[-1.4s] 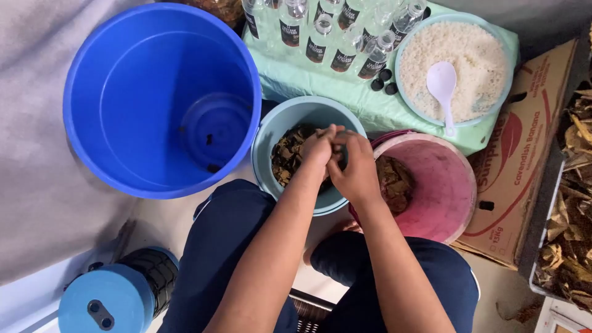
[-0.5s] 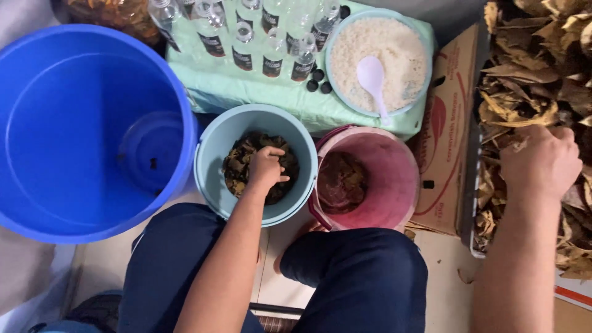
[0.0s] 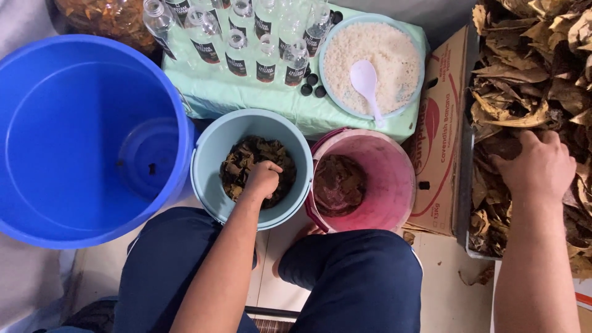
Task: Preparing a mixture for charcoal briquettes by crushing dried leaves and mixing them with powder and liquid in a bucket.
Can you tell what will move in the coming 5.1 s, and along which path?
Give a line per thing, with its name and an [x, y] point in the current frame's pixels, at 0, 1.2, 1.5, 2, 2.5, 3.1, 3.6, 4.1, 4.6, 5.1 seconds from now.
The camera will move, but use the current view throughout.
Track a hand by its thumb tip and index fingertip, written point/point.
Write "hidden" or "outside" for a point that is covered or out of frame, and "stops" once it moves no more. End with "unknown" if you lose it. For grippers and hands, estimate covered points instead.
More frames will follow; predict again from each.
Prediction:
handful of dark brown dried leaves: hidden [548, 155] [438, 140] [276, 167] [245, 165] hidden hidden hidden hidden hidden
left hand: [267, 180]/[281, 175] [267, 175]/[277, 174] [282, 151]/[291, 173] [275, 141]/[287, 155] [231, 144]/[246, 171] [258, 146]/[262, 146] [262, 155]/[270, 157] [252, 170]/[261, 180] [229, 168]/[235, 174] [242, 165]/[254, 173]
right hand: [498, 161]/[528, 142] [541, 167]/[556, 148] [429, 145]/[443, 133] [259, 175]/[260, 170] [256, 164]/[257, 148] [272, 164]/[262, 164] [278, 167]/[268, 174] [281, 158]/[272, 175] [248, 175]/[249, 162] [257, 174]/[254, 160]

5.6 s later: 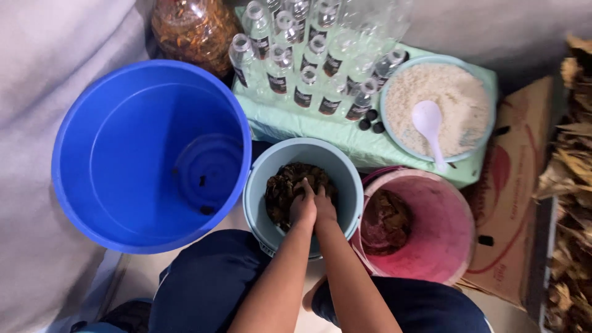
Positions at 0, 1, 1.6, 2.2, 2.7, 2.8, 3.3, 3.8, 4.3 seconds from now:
bunch of brown dried leaves: hidden hidden hidden outside outside outside [531, 245] [434, 210] [321, 185]
left hand: [308, 184]/[307, 189] [331, 206]/[329, 207] [338, 214]/[338, 212] [378, 229]/[377, 229] [546, 266]/[524, 254] outside/[532, 245] [519, 240]/[527, 239] [435, 185]/[439, 190] [304, 149]/[313, 156]
right hand: [311, 209]/[308, 181] outside outside outside outside outside [533, 291]/[532, 277] [448, 226]/[452, 211] [318, 193]/[314, 185]

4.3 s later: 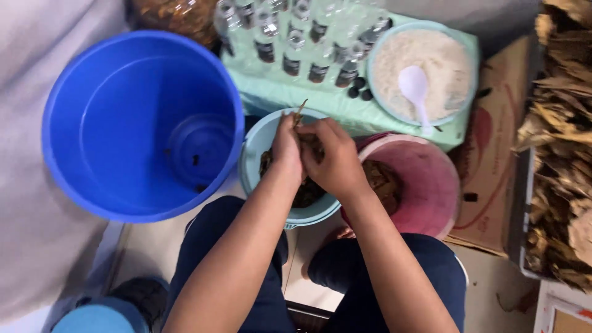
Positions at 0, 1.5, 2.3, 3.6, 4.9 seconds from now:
bunch of brown dried leaves: [308, 141] [331, 148] hidden hidden [308, 164]
left hand: [291, 111]/[300, 119] [323, 138]/[339, 150] [297, 141]/[314, 164] [308, 135]/[306, 127] [301, 149]/[307, 157]
right hand: [305, 141]/[300, 132] [335, 133]/[326, 136] [301, 148]/[296, 143] [311, 145]/[309, 132] [313, 162]/[310, 163]

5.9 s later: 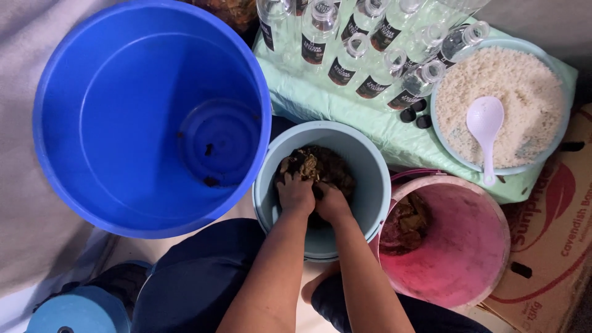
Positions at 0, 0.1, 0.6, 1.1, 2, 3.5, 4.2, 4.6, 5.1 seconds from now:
handful of brown dried leaves: hidden hidden hidden hidden outside outside [342, 191] [327, 196] [327, 202]
left hand: [307, 191]/[312, 183] [306, 193]/[308, 187] [323, 201]/[328, 187] [381, 215]/[374, 215] [585, 330]/[570, 322] outside [348, 176]/[351, 188] [324, 174]/[324, 180] [313, 167]/[316, 178]
right hand: [310, 196]/[315, 182] [321, 191]/[321, 189] [344, 204]/[342, 194] [543, 266]/[550, 257] outside outside [342, 205]/[346, 195] [330, 202]/[324, 190] [322, 207]/[317, 190]

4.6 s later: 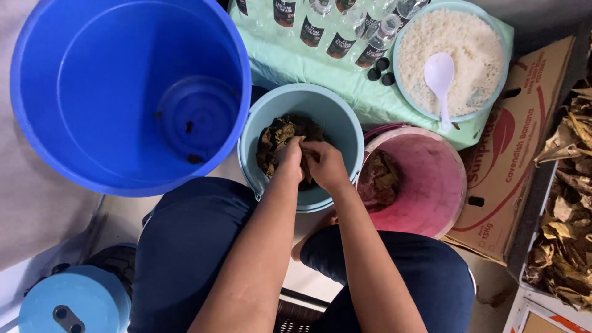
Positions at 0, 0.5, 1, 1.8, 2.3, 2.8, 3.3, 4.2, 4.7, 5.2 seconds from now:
handful of brown dried leaves: [306, 155] [306, 160] [307, 160] hidden hidden [318, 159] [303, 147] [307, 156] hidden hidden
left hand: [301, 138]/[302, 144] [290, 132]/[294, 144] [282, 134]/[295, 140] [324, 143]/[321, 131] [273, 133]/[268, 135] [298, 144]/[298, 146] [298, 144]/[304, 148] [297, 149]/[314, 158] [305, 157]/[306, 163] [296, 142]/[296, 144]
right hand: [309, 156]/[303, 145] [302, 160]/[296, 145] [317, 148]/[302, 144] [327, 144]/[317, 139] [304, 154]/[294, 161] [337, 152]/[328, 154] [313, 139]/[307, 136] [316, 153]/[308, 150] [352, 116]/[353, 105] [326, 123]/[322, 144]

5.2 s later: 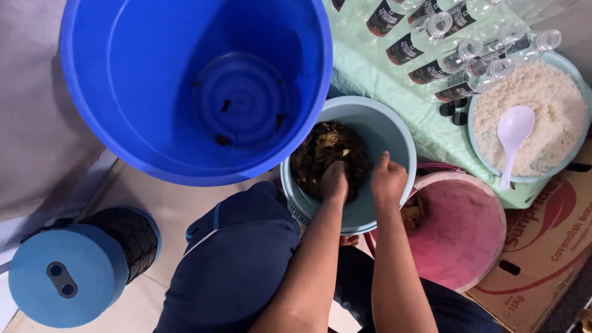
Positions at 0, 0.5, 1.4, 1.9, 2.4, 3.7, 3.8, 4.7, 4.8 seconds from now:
left hand: [343, 162]/[340, 161] [336, 179]/[339, 182] [404, 194]/[401, 195] [552, 288]/[546, 286] [568, 314]/[585, 304] outside outside outside outside
right hand: [388, 155]/[376, 176] [371, 166]/[393, 142] outside outside outside outside outside outside outside

